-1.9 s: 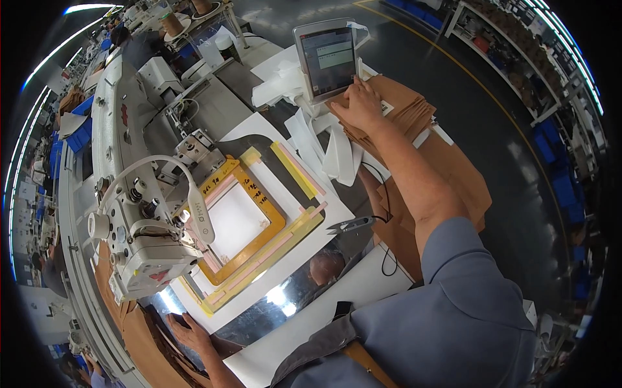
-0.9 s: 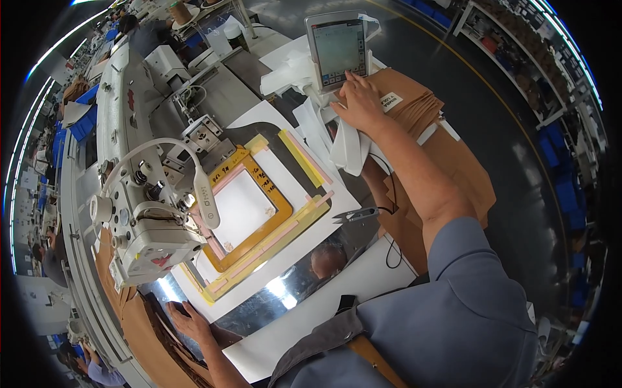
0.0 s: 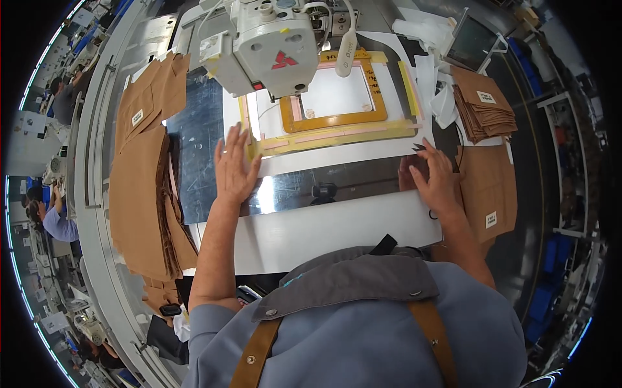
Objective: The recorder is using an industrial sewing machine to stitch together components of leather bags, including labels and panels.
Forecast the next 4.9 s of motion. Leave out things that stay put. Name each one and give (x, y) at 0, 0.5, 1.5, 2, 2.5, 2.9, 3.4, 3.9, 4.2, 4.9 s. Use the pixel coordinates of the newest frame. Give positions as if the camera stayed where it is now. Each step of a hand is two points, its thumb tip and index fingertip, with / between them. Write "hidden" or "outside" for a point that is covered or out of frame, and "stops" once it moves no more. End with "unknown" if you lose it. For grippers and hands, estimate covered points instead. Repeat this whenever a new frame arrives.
left hand: (259, 155)/(245, 130) (284, 135)/(265, 111) (265, 143)/(250, 119) (256, 141)/(235, 120) (194, 152)/(177, 148) (228, 166)/(209, 153) (286, 142)/(271, 119) (284, 141)/(263, 117) (284, 138)/(261, 115) (266, 137)/(244, 113)
right hand: (415, 169)/(421, 155) (410, 220)/(417, 204) (461, 69)/(474, 65) (459, 63)/(470, 61) (468, 69)/(481, 64) (470, 72)/(482, 71) (470, 70)/(484, 69) (469, 72)/(481, 69) (467, 79)/(476, 76) (461, 71)/(472, 71)

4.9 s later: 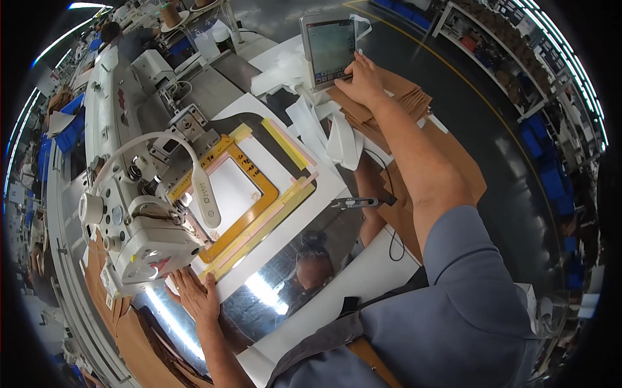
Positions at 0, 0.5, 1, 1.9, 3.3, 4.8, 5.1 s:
white backing strip: (309, 129) (309, 129) (309, 129) (309, 129) (309, 129) (317, 156) (320, 254)
left hand: (208, 274)/(179, 263) (195, 317)/(172, 312) (198, 321)/(175, 317) (193, 259)/(173, 246) (285, 337)/(244, 330) (271, 335)/(245, 327) (302, 284)/(318, 274)
right hand: (337, 82)/(348, 72) (333, 78)/(343, 67) (343, 67)/(355, 56) (351, 240)/(345, 217) (367, 270)/(366, 256) (343, 181)/(345, 180) (347, 265)/(340, 257)

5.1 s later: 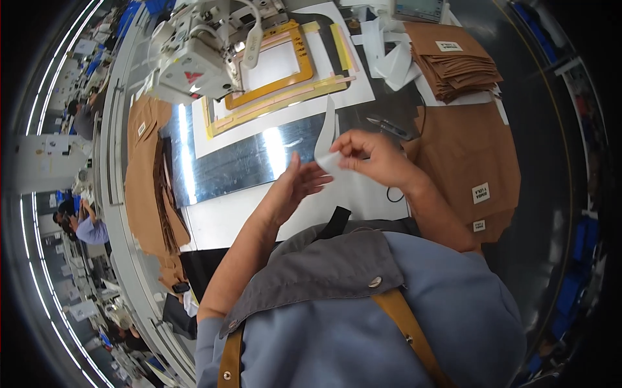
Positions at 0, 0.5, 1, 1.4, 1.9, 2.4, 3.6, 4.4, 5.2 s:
white backing strip: (327, 138) (293, 151) (270, 106) (275, 95) hidden hidden hidden hidden hidden
large brown bag panel: (144, 199) (144, 199) (144, 199) (144, 199) (144, 199) (144, 199) (146, 199) (258, 156) (269, 158)
left hand: (298, 157)/(320, 163) (264, 146)/(262, 143) (245, 128)/(245, 121) (264, 129)/(253, 107) (271, 132)/(250, 108) (273, 129)/(252, 108) (158, 162)/(156, 160) (285, 201)/(275, 175) (229, 187)/(209, 181)
right hand: (343, 160)/(341, 149) (346, 156)/(344, 151) (313, 97)/(309, 92) (316, 103)/(312, 90) (310, 108)/(318, 88) (302, 118)/(307, 84) (341, 106)/(341, 81) (323, 108)/(306, 118) (343, 141)/(349, 140)

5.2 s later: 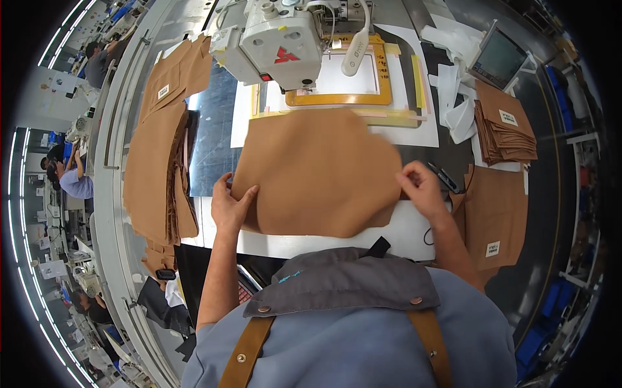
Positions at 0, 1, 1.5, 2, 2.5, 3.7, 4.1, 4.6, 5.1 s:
large brown bag panel: (316, 173) (323, 174) (339, 166) (339, 134) (355, 95) (359, 80) (333, 96) (336, 87) (334, 85)
left hand: (257, 190)/(232, 177) (261, 137)/(245, 125) (280, 121)/(271, 126) (264, 85)/(261, 78) (234, 98)/(232, 89) (283, 133)/(264, 106) (284, 142)/(269, 111) (281, 140)/(270, 118) (288, 139)/(275, 112)
right hand: (397, 177)/(401, 177) (355, 138)/(362, 125) (390, 122)/(398, 110) (387, 78)/(392, 70) (385, 34)/(390, 35) (404, 122)/(414, 96) (411, 132)/(416, 106) stops

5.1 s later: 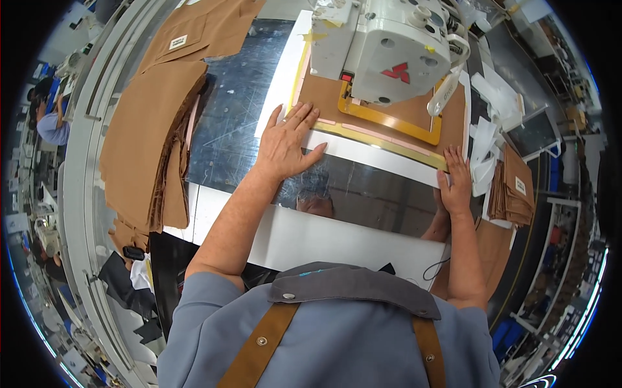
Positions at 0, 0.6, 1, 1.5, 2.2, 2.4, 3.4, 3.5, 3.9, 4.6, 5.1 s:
left hand: (322, 146)/(315, 111) (317, 149)/(314, 117) (318, 146)/(313, 113) (309, 145)/(305, 112) (305, 140)/(296, 112) (309, 141)/(301, 112) (304, 137)/(296, 104) (302, 137)/(294, 105) (292, 132)/(286, 107) (268, 124)/(258, 105) (270, 129)/(260, 108)
right hand: (440, 171)/(446, 151) (443, 173)/(449, 153) (441, 176)/(445, 163) (440, 174)/(446, 156) (439, 174)/(444, 156) (442, 175)/(445, 158) (436, 168)/(453, 147) (434, 168)/(450, 147) (433, 165)/(451, 146) (426, 161)/(441, 143) (500, 169)/(508, 167)

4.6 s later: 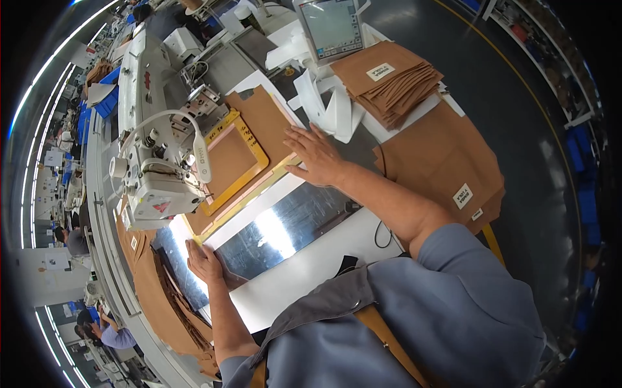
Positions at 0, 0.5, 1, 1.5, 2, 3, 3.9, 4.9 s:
small brown pocket piece with white label: (375, 67) (370, 63) (373, 67) (278, 185) (274, 183) (263, 180) (250, 169) (231, 169)
left hand: (203, 247)/(191, 241) (204, 249)/(191, 243) (209, 247)/(199, 238) (267, 208)/(261, 201) (268, 220)/(249, 208) (253, 219)/(252, 218) (241, 214)/(237, 202) (232, 206)/(220, 199)
right hand: (287, 168)/(287, 141) (344, 90)/(347, 78) (363, 78)/(367, 75) (252, 180)/(250, 170) (239, 172)/(244, 169) (232, 171)/(234, 167) (219, 153)/(221, 150) (203, 127)/(195, 145)

